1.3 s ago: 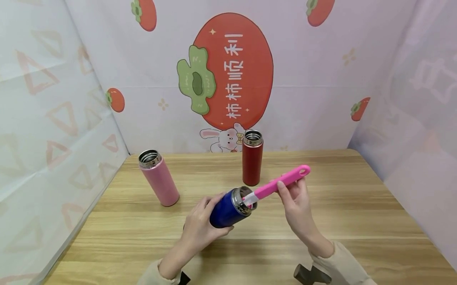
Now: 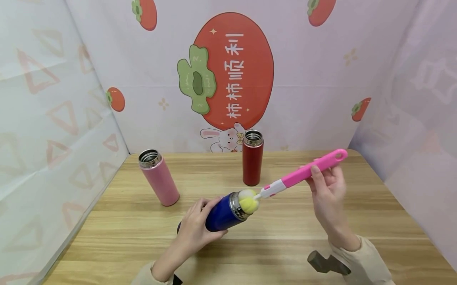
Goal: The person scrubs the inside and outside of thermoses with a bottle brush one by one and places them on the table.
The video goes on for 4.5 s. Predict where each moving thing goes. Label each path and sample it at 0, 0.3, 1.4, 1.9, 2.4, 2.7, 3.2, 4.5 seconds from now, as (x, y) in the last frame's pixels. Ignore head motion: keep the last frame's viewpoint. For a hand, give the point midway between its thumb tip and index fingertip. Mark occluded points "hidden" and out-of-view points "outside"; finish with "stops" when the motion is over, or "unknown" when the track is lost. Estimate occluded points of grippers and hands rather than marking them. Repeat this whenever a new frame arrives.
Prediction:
pink-handled bottle brush with yellow sponge: (283, 183) (287, 182) (282, 184) (276, 186) (270, 190) (255, 198) (253, 199) (284, 181)
right hand: (316, 164) (320, 162) (314, 166) (307, 169) (301, 174) (281, 182) (277, 184) (319, 162)

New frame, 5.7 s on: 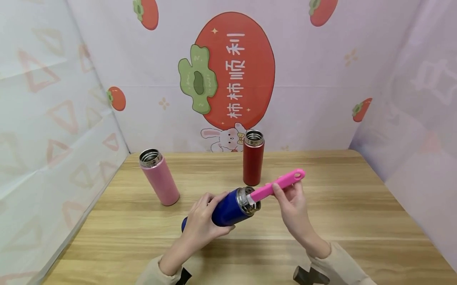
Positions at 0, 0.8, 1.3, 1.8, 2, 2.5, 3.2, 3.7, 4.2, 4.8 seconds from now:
blue thermos: (221, 212) (221, 213) (220, 214) (218, 216) (217, 216) (216, 216) (212, 218) (210, 218) (210, 218) (202, 217)
pink-handled bottle brush with yellow sponge: (252, 197) (252, 197) (259, 194) (266, 192) (267, 191) (274, 188) (282, 185) (289, 182) (297, 182) (316, 172)
left hand: (232, 212) (232, 213) (230, 213) (228, 215) (228, 215) (226, 216) (223, 218) (221, 218) (220, 219) (211, 217)
right hand: (277, 182) (277, 182) (287, 178) (294, 174) (295, 173) (304, 170) (313, 167) (323, 165) (332, 165) (354, 157)

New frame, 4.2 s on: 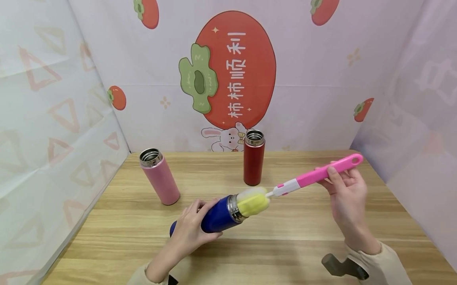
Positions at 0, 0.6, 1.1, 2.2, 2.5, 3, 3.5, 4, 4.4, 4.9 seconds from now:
pink-handled bottle brush with yellow sponge: (298, 182) (317, 173) (305, 171) (299, 168) (299, 173) (303, 181) (306, 177) (310, 172) (311, 173) (306, 173)
left hand: (220, 219) (211, 217) (213, 217) (221, 218) (219, 215) (216, 212) (215, 213) (215, 210) (211, 201) (210, 197)
right hand: (333, 165) (355, 158) (338, 156) (335, 155) (335, 157) (337, 160) (339, 159) (346, 156) (346, 159) (339, 156)

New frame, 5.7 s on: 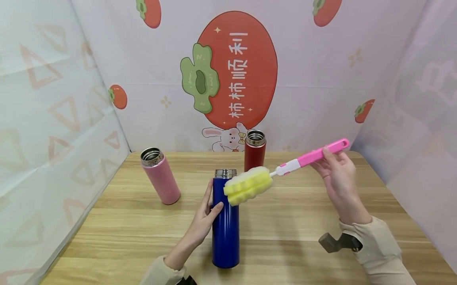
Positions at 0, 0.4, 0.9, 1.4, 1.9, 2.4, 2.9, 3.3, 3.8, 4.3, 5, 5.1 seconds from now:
blue thermos: (226, 219) (225, 215) (222, 209) (224, 213) (225, 221) (225, 224) (226, 221) (226, 219) (224, 213) (223, 211) (224, 215) (225, 216)
pink-handled bottle brush with yellow sponge: (293, 165) (287, 179) (279, 199) (280, 190) (287, 167) (292, 160) (297, 158) (294, 161) (285, 177) (278, 199) (281, 184) (283, 179)
left hand: (216, 192) (213, 187) (207, 183) (209, 186) (213, 191) (222, 199) (219, 199) (216, 196) (212, 191) (211, 189) (212, 193) (214, 194)
right hand: (327, 149) (317, 159) (303, 172) (307, 166) (320, 151) (326, 146) (332, 145) (328, 147) (315, 158) (302, 170) (308, 162) (312, 159)

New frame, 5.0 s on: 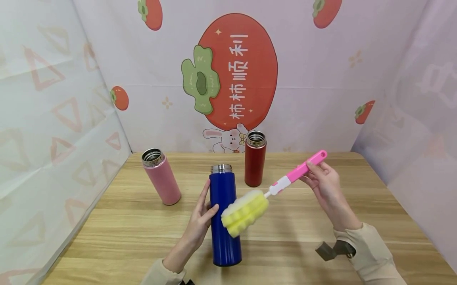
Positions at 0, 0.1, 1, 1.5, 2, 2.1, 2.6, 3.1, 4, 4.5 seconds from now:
blue thermos: (225, 215) (225, 217) (228, 223) (227, 225) (233, 224) (233, 223) (232, 216) (230, 211) (233, 216) (231, 221)
pink-handled bottle brush with yellow sponge: (281, 184) (284, 180) (298, 161) (301, 161) (303, 162) (303, 162) (294, 175) (288, 199) (287, 178) (291, 164)
left hand: (213, 193) (214, 194) (219, 198) (223, 201) (223, 203) (222, 202) (219, 196) (218, 192) (220, 196) (220, 198)
right hand: (308, 163) (313, 160) (335, 150) (338, 151) (338, 151) (338, 151) (326, 157) (313, 169) (317, 157) (323, 150)

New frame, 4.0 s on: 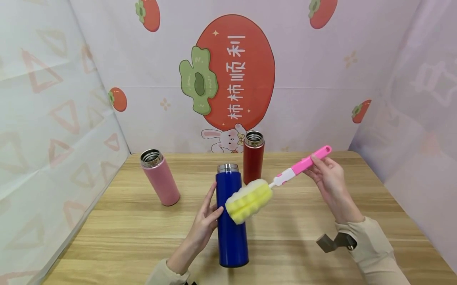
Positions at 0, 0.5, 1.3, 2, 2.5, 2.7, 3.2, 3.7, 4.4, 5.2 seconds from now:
blue thermos: (231, 215) (230, 220) (223, 219) (227, 214) (226, 209) (226, 207) (224, 206) (225, 209) (226, 215) (219, 206)
pink-handled bottle brush with yellow sponge: (285, 177) (288, 163) (296, 158) (292, 165) (288, 176) (286, 184) (282, 200) (282, 187) (289, 163) (299, 162)
left hand: (219, 195) (218, 198) (219, 200) (216, 196) (213, 192) (212, 191) (211, 189) (213, 193) (215, 197) (206, 191)
right hand: (314, 156) (320, 149) (330, 147) (324, 151) (317, 158) (313, 162) (303, 170) (308, 162) (319, 148) (335, 152)

